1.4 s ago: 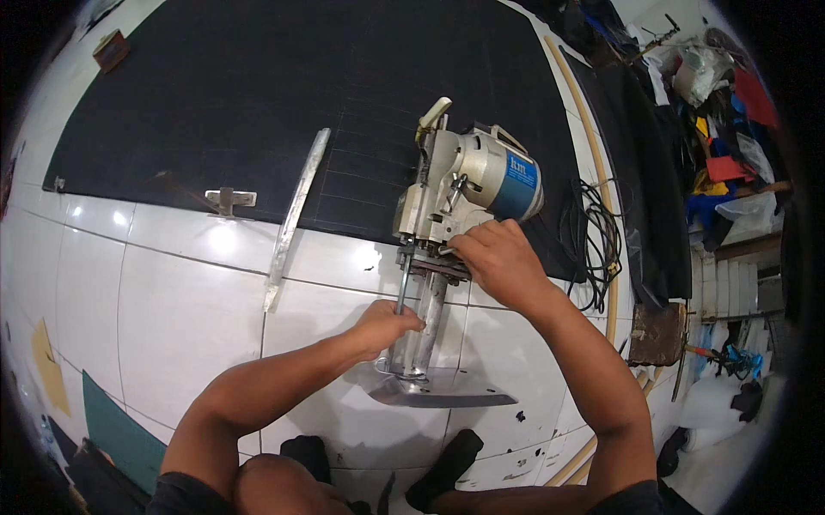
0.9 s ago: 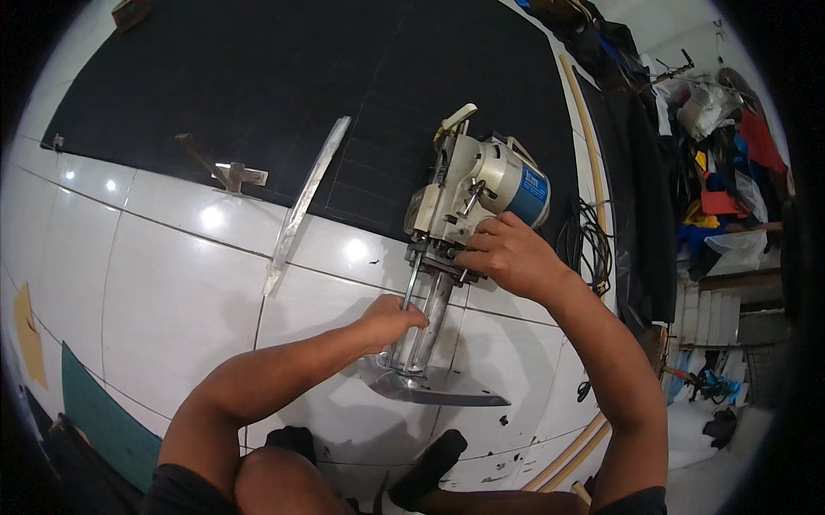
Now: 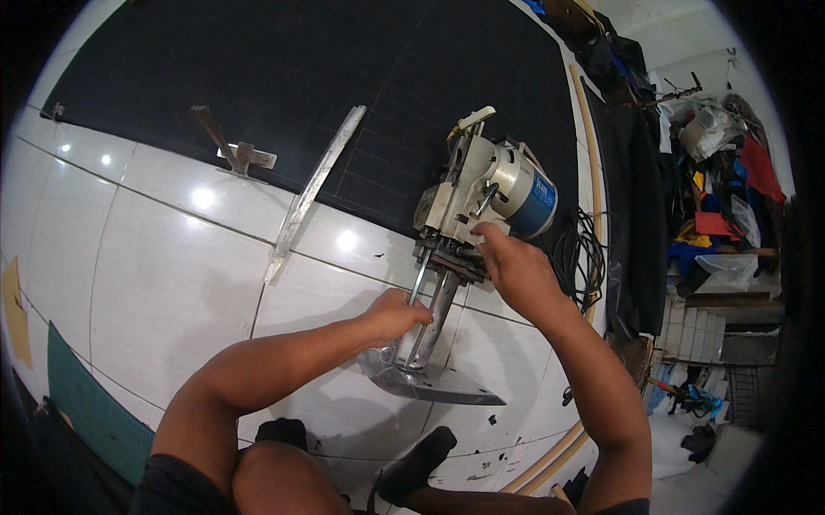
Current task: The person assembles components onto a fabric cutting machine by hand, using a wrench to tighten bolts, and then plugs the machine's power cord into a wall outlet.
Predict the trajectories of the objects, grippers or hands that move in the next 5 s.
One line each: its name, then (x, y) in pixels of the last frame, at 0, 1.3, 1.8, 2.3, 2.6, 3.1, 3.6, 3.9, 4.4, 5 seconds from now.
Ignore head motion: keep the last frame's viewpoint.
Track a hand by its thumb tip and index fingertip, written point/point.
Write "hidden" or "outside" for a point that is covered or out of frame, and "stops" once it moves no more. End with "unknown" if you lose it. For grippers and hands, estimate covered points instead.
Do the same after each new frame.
fabric cutting machine with blue motor: (456, 224) (459, 223) (457, 222) (459, 223) (459, 222) (460, 222) (457, 223) (463, 219) (478, 209) (436, 223)
small metal T-handle wrench: hidden (472, 247) (477, 249) (483, 263) (485, 261) (481, 264) (473, 264) (471, 258) (456, 265) (542, 316)
left hand: (428, 320)/(421, 321) (428, 320)/(421, 321) (428, 321)/(419, 322) (424, 325)/(415, 327) (424, 322)/(412, 328) (446, 197)/(418, 214) (439, 196)/(416, 206) (441, 191)/(417, 208) (430, 181)/(417, 199) (425, 188)/(397, 195)
right hand: (482, 248)/(486, 238) (508, 262)/(480, 249) (502, 260)/(478, 254) (486, 269)/(476, 251) (490, 268)/(476, 249) (485, 273)/(483, 251) (473, 273)/(485, 252) (468, 271)/(473, 249) (461, 276)/(459, 260) (538, 333)/(538, 329)

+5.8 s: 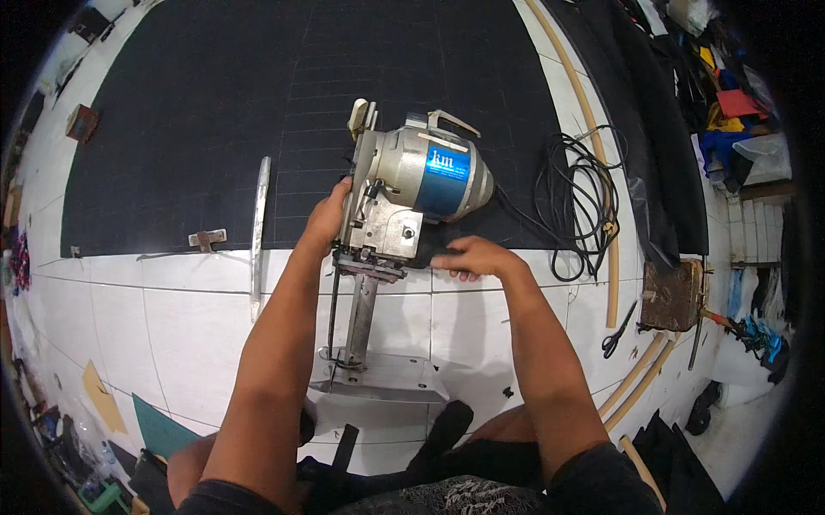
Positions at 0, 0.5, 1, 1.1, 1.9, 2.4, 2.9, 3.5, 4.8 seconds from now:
fabric cutting machine with blue motor: (387, 225) (386, 214) (401, 224) (410, 224) (427, 268) (500, 292) (492, 316) (467, 357) (514, 315)
left hand: (345, 178)/(351, 200) (352, 174)/(359, 198) (357, 181)/(356, 204) (360, 178)/(358, 203) (376, 215)/(366, 204) (453, 231)/(449, 173) (449, 240)/(468, 176) (414, 243)/(437, 188) (378, 271)/(392, 253)
right hand: (438, 265)/(448, 258) (489, 179)/(495, 190) (440, 112)/(460, 129) (445, 113)/(461, 132) (509, 140)/(528, 155) (693, 245)/(672, 268) (697, 395)/(678, 392) (604, 462)/(625, 429) (481, 362)/(493, 352)

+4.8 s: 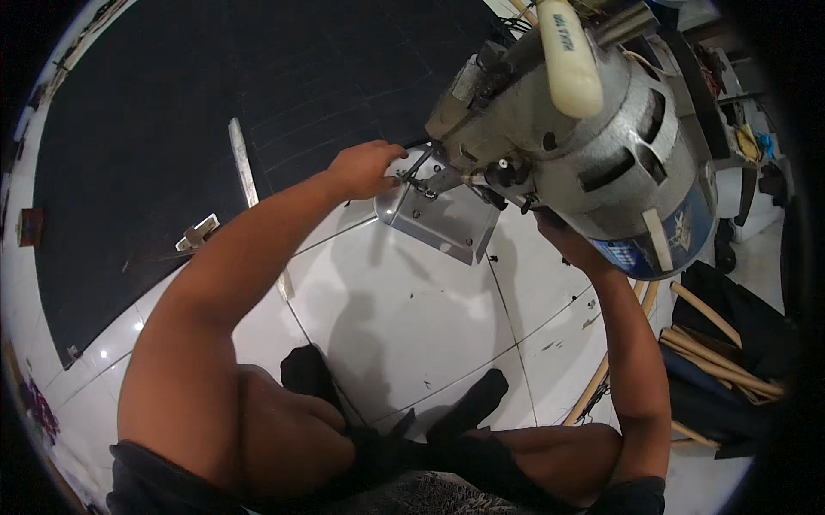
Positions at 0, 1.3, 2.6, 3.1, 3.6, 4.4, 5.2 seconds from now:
fabric cutting machine with blue motor: (548, 154) hidden (548, 154) (545, 144) (546, 149) (540, 143) (534, 143)
left hand: (391, 181)/(396, 160) (389, 171)/(391, 170) (395, 181)/(395, 177) (392, 182)/(396, 177) (391, 180)/(393, 171) (333, 145)/(333, 139) (293, 213)/(286, 204)

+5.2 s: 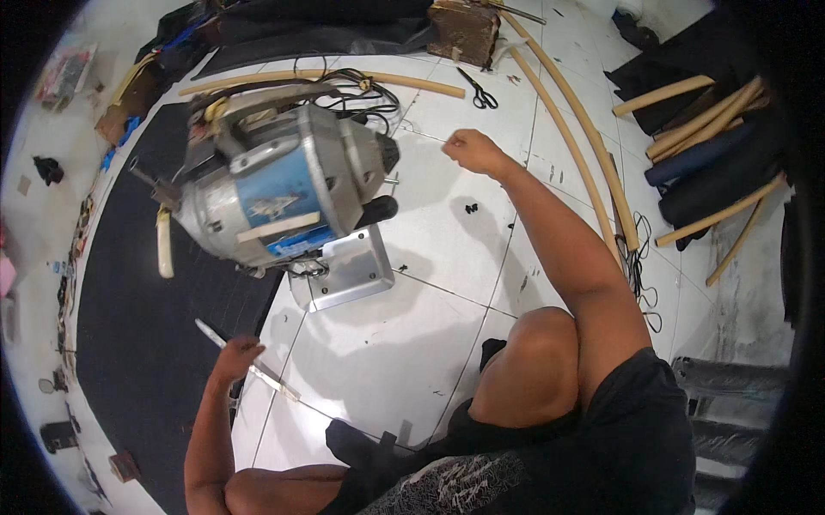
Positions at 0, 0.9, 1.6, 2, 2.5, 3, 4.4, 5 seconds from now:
small metal T-handle wrench: (425, 135) (413, 202) (427, 238) (439, 273) (452, 293) (336, 301) (331, 347) (419, 346)
left hand: (257, 350)/(254, 347) (283, 413)/(276, 406) (272, 387)/(263, 379) (268, 351)/(259, 340) (267, 338)/(260, 328) (276, 336)/(270, 331) (333, 369)/(329, 362) (309, 429)/(300, 427)
right hand: (437, 151)/(439, 152) (419, 200)/(408, 192) (442, 249)/(439, 243) (451, 274)/(457, 261) (465, 291)/(465, 278) (347, 298)/(352, 288) (348, 350)/(358, 347) (450, 344)/(436, 333)

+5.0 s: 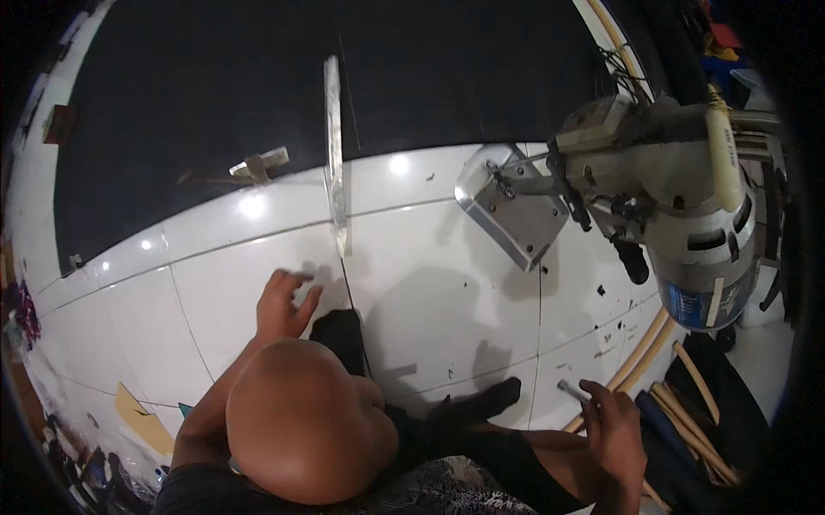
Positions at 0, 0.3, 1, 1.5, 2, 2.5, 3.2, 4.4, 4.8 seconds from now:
small metal T-handle wrench: (574, 393) (567, 392) (476, 475) hidden hidden hidden hidden hidden hidden
long flat silvery blade sleeve: (335, 154) (322, 149) (259, 261) hidden hidden hidden hidden hidden hidden
left hand: (319, 294)/(308, 279) (337, 189)/(313, 185) (312, 375)/(265, 397) unknown
right hand: (586, 412)/(586, 395) (582, 408)/(579, 394) (489, 487)/(480, 479) unknown

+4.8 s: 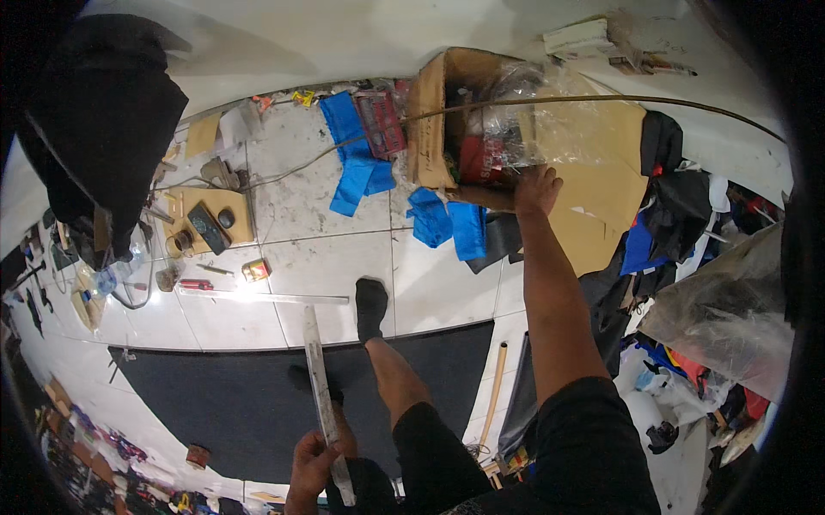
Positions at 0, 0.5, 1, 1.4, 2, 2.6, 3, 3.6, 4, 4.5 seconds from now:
long flat silvery blade sleeve: (322, 406) (321, 406) (334, 363) (424, 295) (551, 219) (664, 105) (673, 117) (692, 114) (695, 115) (708, 113)
left hand: (339, 445)/(335, 444) (335, 445)/(332, 442) (353, 394)/(349, 389) (436, 314)/(432, 319) (473, 303)/(472, 294) (327, 399)/(328, 401) (334, 400)/(333, 399) (326, 402)/(326, 403) stops
right hand: (526, 178)/(530, 177) (531, 178)/(533, 173) (481, 253)/(485, 236) (450, 359)/(455, 343) (596, 242)/(594, 237) (701, 216)/(699, 210) (708, 208)/(705, 202) (721, 177)/(717, 174) (720, 178)/(715, 175) (730, 139)/(723, 141)

